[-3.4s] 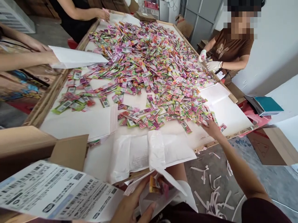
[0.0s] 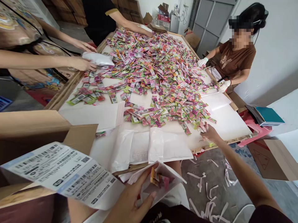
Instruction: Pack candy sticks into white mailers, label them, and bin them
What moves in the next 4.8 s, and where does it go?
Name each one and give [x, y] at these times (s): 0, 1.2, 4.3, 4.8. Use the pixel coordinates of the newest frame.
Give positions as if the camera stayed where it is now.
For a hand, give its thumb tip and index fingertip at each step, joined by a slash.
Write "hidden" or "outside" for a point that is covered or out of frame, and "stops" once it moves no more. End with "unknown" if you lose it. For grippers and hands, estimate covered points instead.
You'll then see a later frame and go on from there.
white padded mailer: [158, 183] [158, 186] [155, 173] [155, 175]
bunch of candy sticks: [203, 128] [160, 181] [154, 172] [154, 174]
left hand: [151, 188]/[155, 164] [167, 188]/[173, 172] [146, 180]/[149, 158] [148, 184]/[150, 159]
right hand: [200, 134]/[202, 130] [155, 187]/[161, 179] [200, 99]/[202, 100] [195, 104]/[197, 104]

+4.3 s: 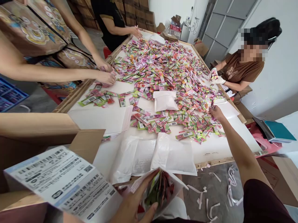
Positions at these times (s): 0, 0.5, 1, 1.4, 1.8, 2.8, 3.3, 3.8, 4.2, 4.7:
white padded mailer: [161, 191] [160, 194] [159, 194] [157, 193] [158, 199] [159, 208] [127, 154] [125, 146] [165, 145] [146, 171]
bunch of candy sticks: [159, 189] [160, 192] [159, 192] [157, 191] [158, 197] hidden hidden hidden hidden hidden
bunch of candy sticks: [212, 110] [207, 111] [195, 115] [184, 118] [156, 116] [161, 208] [125, 145] [149, 147] [161, 147] [154, 169]
left hand: [150, 198]/[155, 172] [152, 203]/[157, 174] [151, 202]/[156, 174] [150, 205]/[154, 174] [151, 212]/[156, 176] [160, 221]/[165, 183] [139, 180]/[150, 147] [125, 166]/[131, 122] [173, 121]/[182, 136] [138, 207]/[143, 209]
right hand: [209, 110]/[210, 110] [203, 114]/[205, 114] unknown

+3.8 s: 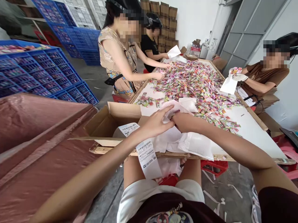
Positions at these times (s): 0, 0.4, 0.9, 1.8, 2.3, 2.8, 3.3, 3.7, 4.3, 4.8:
white padded mailer: [173, 115] [194, 116] [178, 140] [177, 146] [175, 147] [179, 145] [179, 151] [189, 156] [225, 149] [225, 149]
strip of shipping labels: [143, 151] [143, 151] [143, 151] [143, 151] [143, 151] [143, 151] [143, 151] [143, 151] [141, 144] [129, 155]
bunch of candy sticks: [187, 111] [191, 115] [185, 131] [177, 154] [173, 158] hidden hidden hidden hidden hidden
left hand: [174, 122]/[174, 106] [199, 95]/[202, 105] [173, 158]/[174, 163] [164, 159]/[163, 169] [159, 158]/[162, 148] [168, 161]/[169, 163] [169, 158]/[167, 160] [175, 158]/[182, 158] [142, 155]/[140, 154] [134, 161]/[143, 155]

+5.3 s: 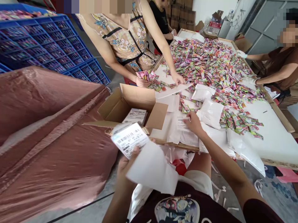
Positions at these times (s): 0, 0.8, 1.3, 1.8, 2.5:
strip of shipping labels: [137, 149] [161, 138] [158, 136] [158, 145] [160, 138]
left hand: [136, 147]/[141, 145] [162, 143]/[167, 138] [165, 141]/[168, 137] [155, 142]/[155, 136] [177, 158]/[176, 149]
right hand: [190, 113]/[190, 111] [182, 152]/[178, 145] [175, 155]/[173, 153] [220, 123]/[220, 124] [191, 153]/[193, 133]

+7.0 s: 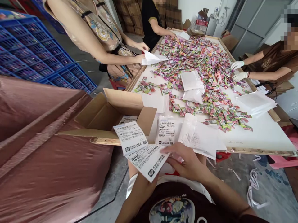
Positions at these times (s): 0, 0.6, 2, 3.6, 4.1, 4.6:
strip of shipping labels: [142, 152] [142, 145] [142, 148] hidden hidden [143, 144]
left hand: [161, 169]/[155, 156] [143, 149]/[150, 141] [147, 149]/[149, 145] unknown
right hand: [168, 161]/[160, 152] [171, 164]/[164, 154] [182, 121]/[185, 118] unknown

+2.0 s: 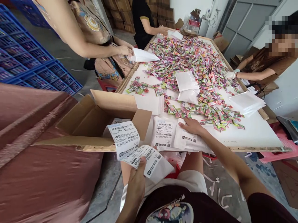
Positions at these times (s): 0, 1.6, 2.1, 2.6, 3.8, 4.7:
white padded mailer: [186, 81] [186, 81] [183, 82] [183, 81] [162, 134] [162, 134]
white padded mailer: hidden hidden hidden [188, 85] [197, 138] [199, 135]
strip of shipping labels: [137, 154] hidden hidden [139, 149] [149, 132] [134, 146]

